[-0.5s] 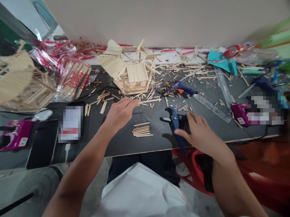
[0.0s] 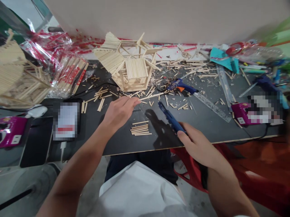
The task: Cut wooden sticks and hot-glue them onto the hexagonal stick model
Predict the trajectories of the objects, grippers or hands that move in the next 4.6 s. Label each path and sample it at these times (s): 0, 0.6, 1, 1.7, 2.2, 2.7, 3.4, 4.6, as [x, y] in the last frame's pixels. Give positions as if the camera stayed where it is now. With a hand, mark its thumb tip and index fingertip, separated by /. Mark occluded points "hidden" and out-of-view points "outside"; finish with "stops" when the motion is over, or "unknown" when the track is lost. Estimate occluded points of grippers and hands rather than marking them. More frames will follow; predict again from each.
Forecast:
blue pipe cutter: [174, 123] [151, 114] [150, 113] [148, 112] [148, 111] [150, 119] [155, 123] [155, 123]
blue hot glue gun with orange trigger: [179, 86] [179, 86] [179, 86] [179, 86] [179, 86] [179, 86] [179, 86] [196, 43]
short wooden stick: [142, 102] [141, 101] [140, 101] [140, 101] [139, 101] [126, 99] [136, 86] hidden
left hand: [138, 102]/[138, 102] [140, 103]/[138, 104] [140, 104]/[138, 104] [139, 103]/[138, 104] [139, 103]/[137, 103] [124, 97]/[125, 99] [134, 86]/[135, 88] [124, 60]/[132, 46]
right hand: [177, 129]/[172, 128] [154, 120]/[147, 118] [153, 122]/[146, 117] [149, 118]/[149, 127] [148, 117]/[150, 127] [152, 127]/[156, 134] [175, 102]/[183, 93] [186, 59]/[195, 49]

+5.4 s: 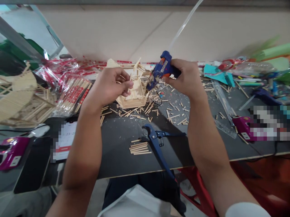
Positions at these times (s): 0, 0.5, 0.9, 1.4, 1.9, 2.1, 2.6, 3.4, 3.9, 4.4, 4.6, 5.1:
blue hot glue gun with orange trigger: [161, 68] [161, 69] [161, 69] [162, 67] [162, 65] [162, 64] [164, 62] [172, 60] [176, 93] hidden hidden hidden
short wooden stick: [127, 80] [128, 81] [127, 81] [127, 81] [127, 81] [127, 81] [127, 81] [130, 82] [137, 82] [142, 91] stops
left hand: [132, 84]/[129, 83] [134, 84]/[131, 83] [134, 84]/[131, 84] [135, 83]/[131, 84] [135, 83]/[131, 84] [135, 83]/[132, 84] [135, 83]/[132, 84] [138, 85]/[134, 86] [143, 86]/[139, 91] [148, 88]/[141, 94] [140, 85]/[137, 91] [139, 85]/[136, 89]
right hand: [164, 79]/[164, 73] [164, 80]/[165, 74] [160, 79]/[165, 74] [165, 77]/[166, 73] [165, 75]/[165, 71] [165, 75]/[165, 71] [166, 72]/[165, 69] [169, 74]/[172, 70] [163, 83]/[165, 76] [142, 97]/[139, 85] [145, 97]/[141, 84] [145, 96]/[140, 84]

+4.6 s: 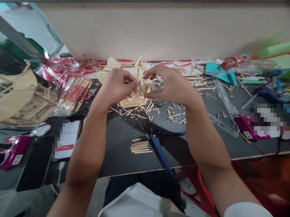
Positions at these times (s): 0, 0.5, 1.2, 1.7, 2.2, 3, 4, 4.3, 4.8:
left hand: [140, 83]/[138, 89] [139, 84]/[137, 87] [140, 85]/[141, 84] [139, 84]/[141, 84] [139, 83]/[142, 84] [141, 86]/[143, 89] [147, 98]/[145, 84] [144, 99]/[143, 84] [142, 102]/[143, 96]

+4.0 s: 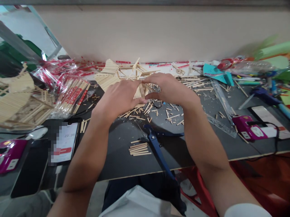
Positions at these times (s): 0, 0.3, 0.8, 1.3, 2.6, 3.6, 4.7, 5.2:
short wooden stick: hidden hidden hidden hidden hidden [170, 107] [148, 98] [144, 94]
left hand: [145, 100]/[143, 85] [143, 100]/[141, 86] [141, 103]/[142, 97] [127, 124]/[122, 125] unknown
right hand: [145, 98]/[136, 86] [145, 96]/[138, 86] [147, 98]/[141, 85] [166, 99]/[166, 98] [169, 105]/[165, 102] [173, 107]/[171, 108] [144, 109]/[145, 95] [144, 103]/[138, 88]

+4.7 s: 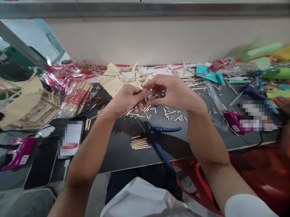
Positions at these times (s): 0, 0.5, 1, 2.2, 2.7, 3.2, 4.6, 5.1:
short wooden stick: [147, 95] [143, 92] [142, 90] [144, 90] [144, 89] [142, 90] [144, 85] [142, 90]
left hand: [155, 94]/[147, 105] [148, 91]/[142, 102] [135, 89]/[136, 90] [139, 92]/[143, 87] [139, 92]/[143, 87] [139, 92]/[142, 87] [150, 82]/[144, 93] [144, 81]/[142, 88]
right hand: [143, 105]/[144, 93] [143, 100]/[138, 88] [145, 99]/[137, 86] [146, 97]/[138, 86] [147, 96]/[141, 83] [156, 104]/[156, 106] [140, 92]/[148, 88] [143, 102]/[141, 85]

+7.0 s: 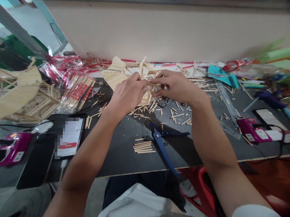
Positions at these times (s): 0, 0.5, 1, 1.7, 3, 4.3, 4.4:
short wooden stick: [150, 89] [151, 89] [151, 88] [150, 89] [152, 87] [163, 112] [152, 115]
left hand: [145, 89]/[149, 86] [146, 89]/[148, 86] [143, 88]/[144, 82] [143, 88]/[145, 84] [141, 88]/[147, 85] [156, 115]/[156, 117] [151, 117]/[152, 117]
right hand: [152, 94]/[146, 87] [152, 94]/[147, 87] [152, 94]/[147, 86] [151, 94]/[148, 88] [153, 95]/[153, 94] [166, 123]/[166, 115] [161, 142]/[164, 120]

